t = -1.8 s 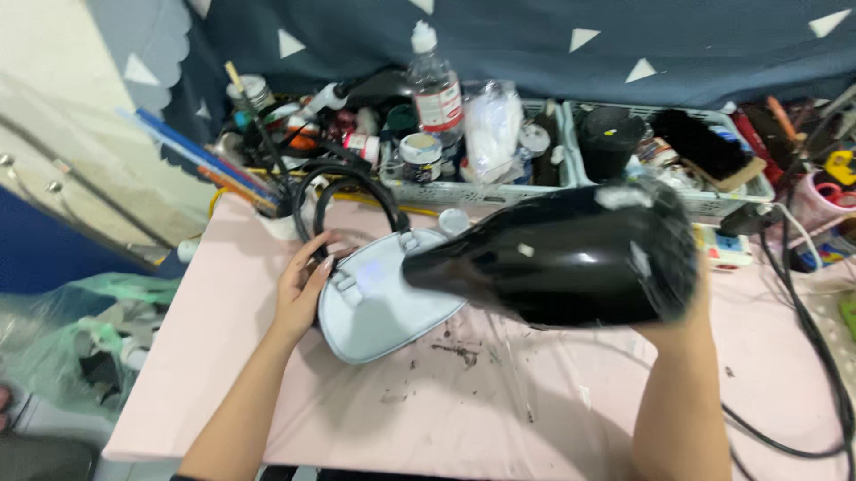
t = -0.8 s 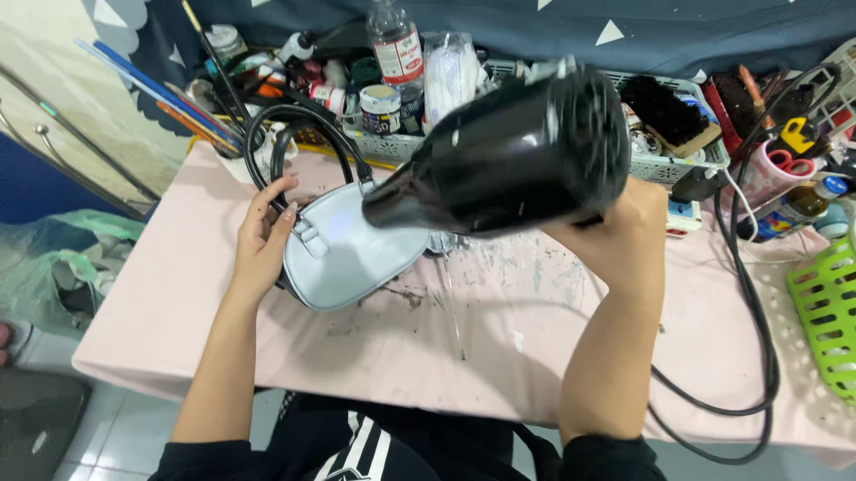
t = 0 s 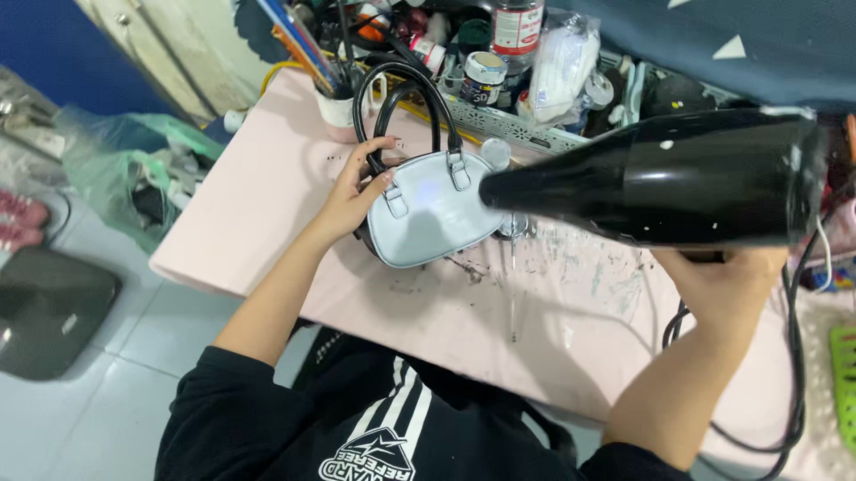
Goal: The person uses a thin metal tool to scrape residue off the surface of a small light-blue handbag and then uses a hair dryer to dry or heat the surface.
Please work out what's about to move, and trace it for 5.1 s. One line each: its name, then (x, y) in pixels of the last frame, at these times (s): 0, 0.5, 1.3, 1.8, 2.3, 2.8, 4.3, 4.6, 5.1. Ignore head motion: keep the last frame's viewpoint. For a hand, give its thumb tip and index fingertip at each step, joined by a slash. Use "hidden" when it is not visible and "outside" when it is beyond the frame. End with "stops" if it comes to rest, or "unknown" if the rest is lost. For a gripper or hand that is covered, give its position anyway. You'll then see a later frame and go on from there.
black hair dryer: (675, 180) (619, 244) (644, 209) (600, 205) (627, 200) (600, 167) (600, 221) (581, 213) (629, 209)
light-blue handbag with black handles: (433, 210) (429, 223) (428, 221) (421, 227) (427, 224) stops
left hand: (391, 178)/(392, 144) (391, 189)/(391, 157) (384, 192)/(388, 163) (381, 200)/(386, 173) (382, 201)/(389, 173) (383, 182)/(339, 131) (384, 175)/(384, 166) stops
right hand: (654, 235)/(691, 224) (611, 281)/(647, 275) (644, 270)/(672, 261) (596, 240)/(633, 227) (632, 251)/(662, 236) (606, 223)/(632, 214) (597, 273)/(624, 267) (580, 266)/(606, 257) (619, 263)/(643, 253)

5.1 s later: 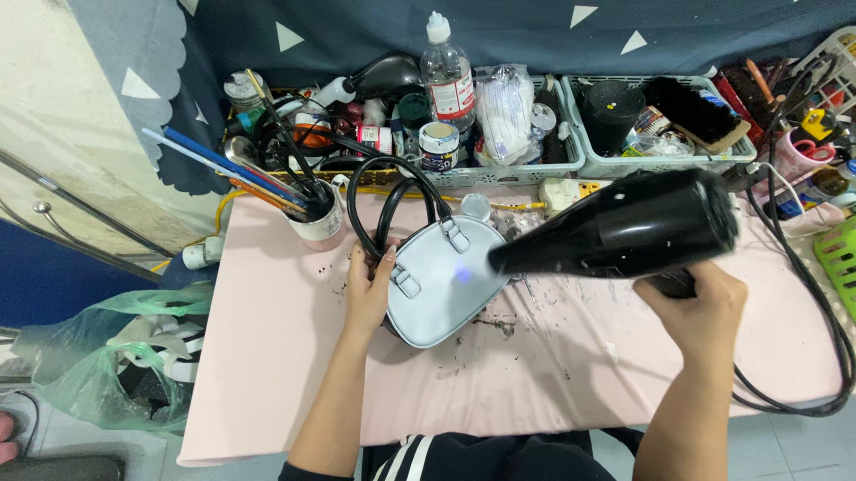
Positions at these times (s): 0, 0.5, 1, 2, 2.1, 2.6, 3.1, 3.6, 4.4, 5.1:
black hair dryer: (635, 227) (642, 234) (590, 245) (639, 227) (651, 224) (635, 233) (630, 240) stops
thin metal brush-like tool: (551, 334) (551, 334) (551, 334) (551, 334) (551, 334) (551, 334) (551, 334) (589, 293) (588, 264) (575, 269)
right hand: (640, 277)/(660, 264) (646, 280)/(673, 272) (600, 284)/(626, 273) (652, 272)/(677, 264) (654, 267)/(677, 263) (629, 281)/(642, 278) (555, 329)/(568, 304) (597, 301)/(585, 288) (575, 259)/(575, 265) (555, 262)/(562, 267)

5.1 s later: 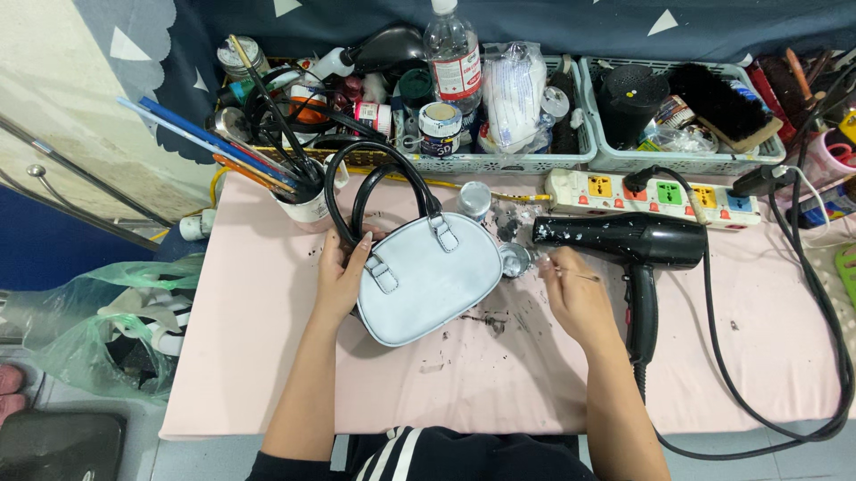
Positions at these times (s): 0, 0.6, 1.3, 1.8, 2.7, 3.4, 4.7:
thin metal brush-like tool: (564, 271) (564, 268) (561, 277) (560, 282) (537, 283) (532, 293) (512, 323)
right hand: (546, 262)/(553, 267) (550, 260)/(552, 265) (544, 268)/(550, 277) (553, 271)/(559, 281) (526, 280)/(531, 283) (528, 290)/(532, 297) (517, 300)/(522, 307)

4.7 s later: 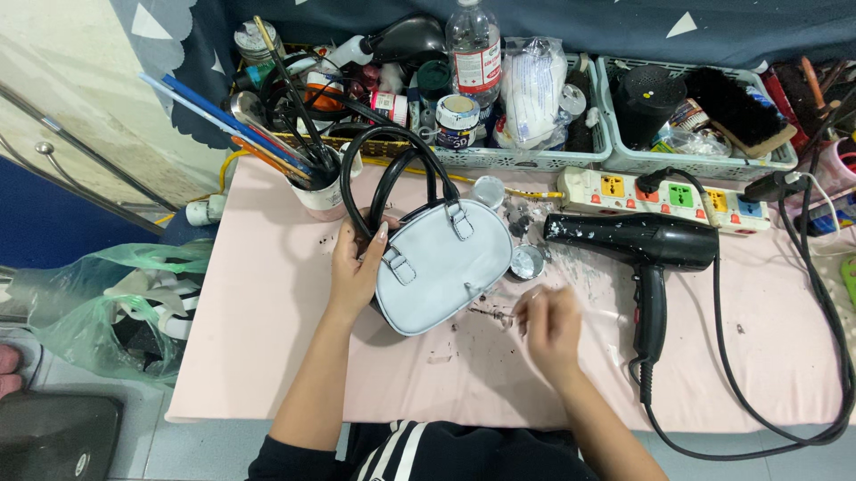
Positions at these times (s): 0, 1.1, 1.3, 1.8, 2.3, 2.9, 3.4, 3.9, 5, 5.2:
thin metal brush-like tool: (528, 318) (544, 383) (554, 397) (562, 359) (502, 352) (559, 340) (573, 331) (611, 326) (547, 331) (547, 331)
right hand: (532, 296)/(538, 303) (529, 301)/(533, 307) (538, 297)/(543, 303) (544, 283)/(551, 286) (497, 313)/(502, 317) (543, 288)/(549, 287) (546, 282)/(553, 285) (592, 287)/(596, 288) (633, 306)/(674, 300) (635, 304)/(654, 294)

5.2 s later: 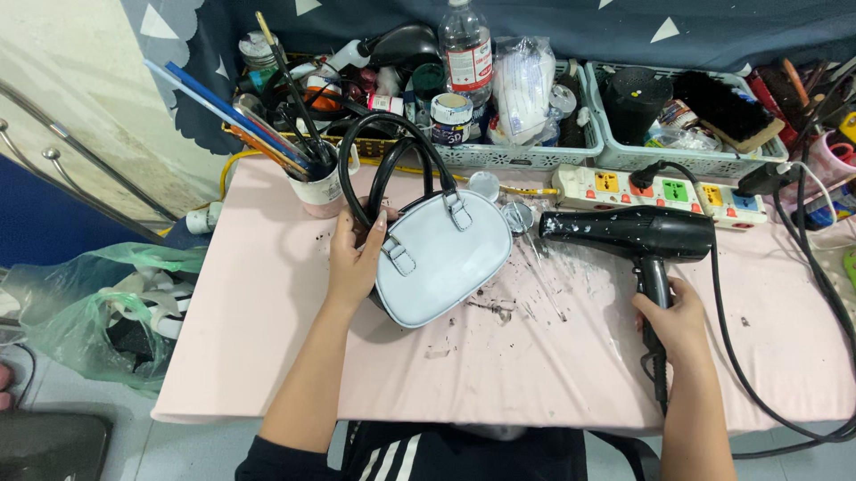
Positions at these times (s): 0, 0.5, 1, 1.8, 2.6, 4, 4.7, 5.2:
black hair dryer: (639, 234) (660, 234) (658, 244) (645, 265) (669, 283) (653, 279) (666, 272) (655, 278)
right hand: (633, 294)/(651, 285) (651, 301)/(685, 274) (657, 299)/(686, 286) (642, 309)/(669, 299) (661, 324)/(688, 323) (644, 313)/(677, 305) (663, 312)/(689, 305) (649, 318)/(683, 306)

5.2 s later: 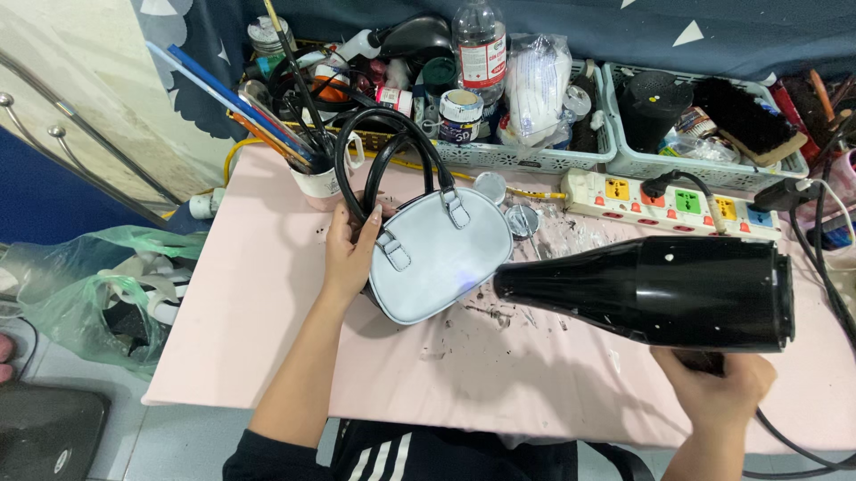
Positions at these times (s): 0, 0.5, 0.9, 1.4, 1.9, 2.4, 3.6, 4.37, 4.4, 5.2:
black hair dryer: (662, 291) (673, 287) (668, 281) (652, 278) (672, 260) (634, 267) (662, 242) (680, 237) stops
thin metal brush-like tool: (538, 251) (538, 251) (538, 251) (538, 251) (538, 251) (538, 251) (538, 251) (601, 201) (599, 196) (595, 194)
right hand: (654, 332)/(689, 322) (670, 335)/(698, 324) (664, 329)/(690, 323) (652, 332)/(679, 322) (672, 314)/(699, 309) (647, 321)/(673, 315) (659, 287)/(700, 271) (611, 238)/(587, 225) (619, 235)/(591, 224) (569, 240)/(569, 238)

